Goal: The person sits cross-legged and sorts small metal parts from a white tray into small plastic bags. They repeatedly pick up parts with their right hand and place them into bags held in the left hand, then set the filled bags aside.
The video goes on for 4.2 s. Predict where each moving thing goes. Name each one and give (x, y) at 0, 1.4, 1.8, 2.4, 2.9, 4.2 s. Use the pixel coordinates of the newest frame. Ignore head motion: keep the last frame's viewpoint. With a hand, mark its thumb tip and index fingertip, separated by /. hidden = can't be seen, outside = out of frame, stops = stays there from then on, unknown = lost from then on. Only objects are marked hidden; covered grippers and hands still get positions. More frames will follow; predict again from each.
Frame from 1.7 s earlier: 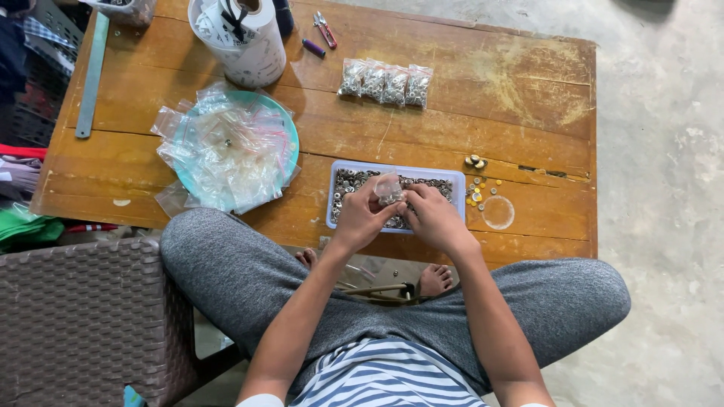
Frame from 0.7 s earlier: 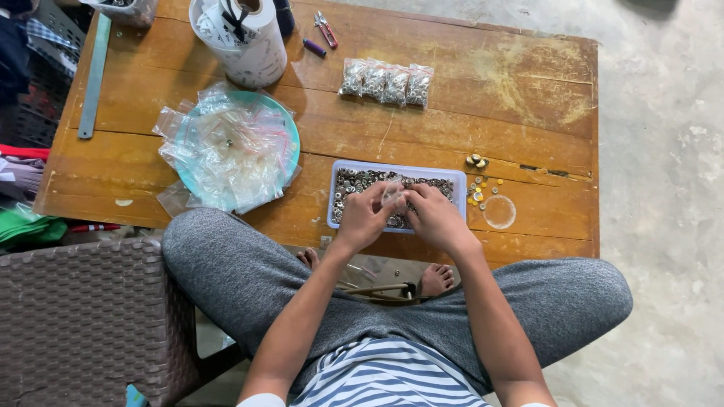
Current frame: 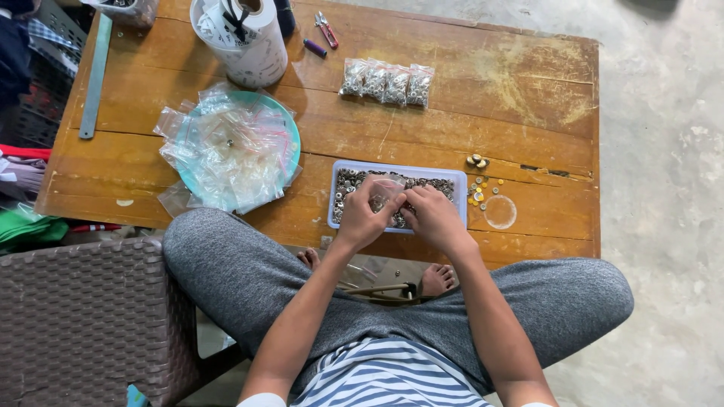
left hand: (407, 195)/(394, 187) (411, 205)/(409, 198) (413, 205)/(410, 201) (413, 205)/(407, 201) (414, 215)/(409, 199) (408, 205)/(400, 187)
right hand: (404, 215)/(408, 206) (413, 183)/(415, 185) (419, 181)/(418, 182) (407, 188)/(407, 184) (408, 198)/(406, 191) (402, 206)/(406, 198)

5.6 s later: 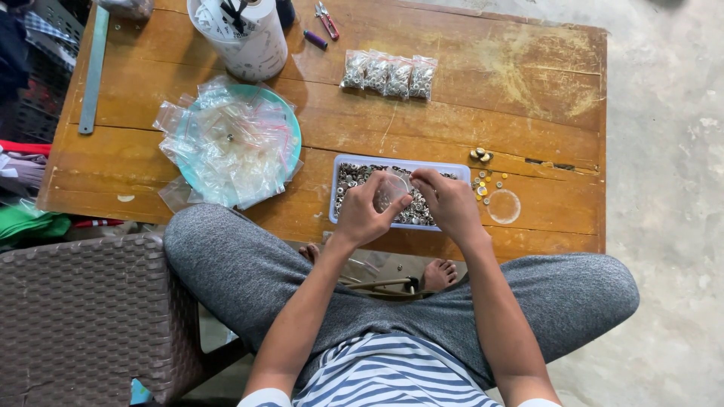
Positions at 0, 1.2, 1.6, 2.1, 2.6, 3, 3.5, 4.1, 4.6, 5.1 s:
left hand: (414, 200)/(399, 186) (411, 200)/(399, 167) (415, 201)/(408, 175) (411, 194)/(407, 188) (413, 197)/(407, 186) (416, 201)/(413, 186) (407, 202)/(405, 178) (408, 191)/(399, 177) (416, 205)/(402, 179) (415, 200)/(405, 184)
right hand: (415, 183)/(414, 176) (422, 191)/(416, 179) (403, 206)/(407, 199) (411, 202)/(408, 196) (419, 182)/(415, 173) (415, 186)/(405, 177) (416, 200)/(416, 177) (408, 203)/(405, 194) (413, 200)/(412, 193) (413, 200)/(419, 192)

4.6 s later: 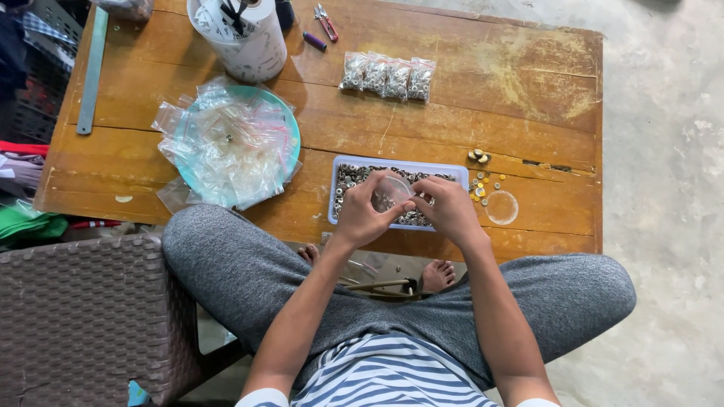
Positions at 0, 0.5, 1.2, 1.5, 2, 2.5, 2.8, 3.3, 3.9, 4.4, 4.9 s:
left hand: (415, 205)/(401, 180) (414, 200)/(403, 184) (413, 202)/(409, 193) (409, 201)/(408, 192) (407, 202)/(403, 191) (403, 196)/(402, 184) (406, 199)/(405, 183) (412, 204)/(404, 186) (414, 207)/(406, 186) (395, 194)/(390, 166) (398, 189)/(390, 167)
right hand: (412, 201)/(411, 193) (412, 201)/(417, 193) (410, 192)/(409, 191) (405, 189)/(405, 191) (411, 180)/(406, 185) (408, 187)/(401, 184) (408, 191)/(404, 187) (411, 186)/(405, 172) (403, 188)/(402, 179) (416, 196)/(417, 178) (408, 206)/(405, 193)

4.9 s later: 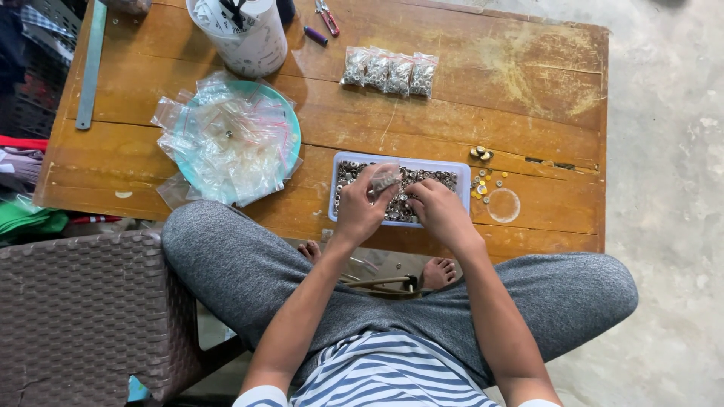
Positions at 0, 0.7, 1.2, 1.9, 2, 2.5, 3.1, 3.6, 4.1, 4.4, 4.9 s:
small clear zip bag of metal parts: (385, 180) (390, 186) (388, 187) (401, 193) (405, 185) (397, 185) (392, 183) (388, 181) (390, 190) (402, 197) (393, 184)
left hand: (402, 188)/(393, 165) (414, 195)/(408, 176) (406, 186)/(396, 184) (416, 209)/(411, 186) (411, 203)/(408, 180) (414, 197)/(407, 178) (407, 184)/(408, 177) (409, 185)/(405, 179) (411, 193)/(397, 182) (417, 202)/(412, 189) (406, 197)/(396, 169)
right hand: (411, 204)/(407, 191) (417, 193)/(407, 182) (415, 184)/(412, 181) (421, 180)/(419, 176) (430, 174)/(428, 168) (409, 211)/(411, 192) (412, 203)/(409, 193) (414, 195)/(412, 190) (419, 181)/(416, 174) (418, 186)/(422, 180) (428, 176)/(425, 169)

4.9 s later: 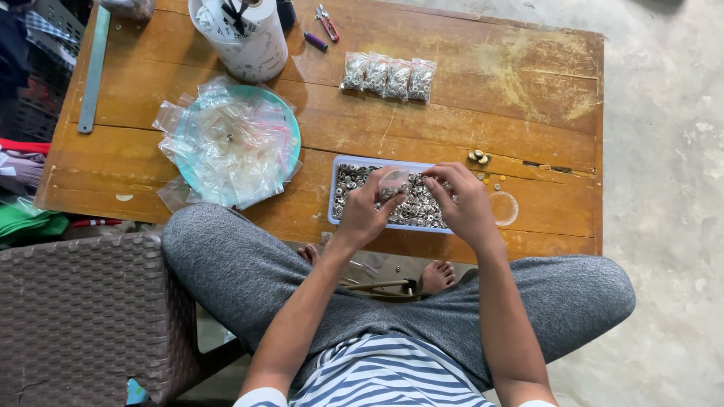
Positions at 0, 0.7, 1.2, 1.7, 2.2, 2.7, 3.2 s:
small clear zip bag of metal parts: (393, 187) (382, 184) (386, 188) (388, 188) (398, 200) (395, 199) (395, 193)
left hand: (405, 200)/(396, 172) (407, 192)/(391, 166) (407, 194)/(398, 179) (408, 194)/(401, 181) (415, 209)/(411, 190) (409, 201)/(406, 200) (410, 208)/(408, 180)
right hand: (428, 179)/(425, 171) (407, 208)/(402, 198) (408, 203)/(404, 192) (415, 191)/(409, 186) (411, 184)/(416, 180) (427, 176)/(426, 169) (413, 210)/(412, 204)

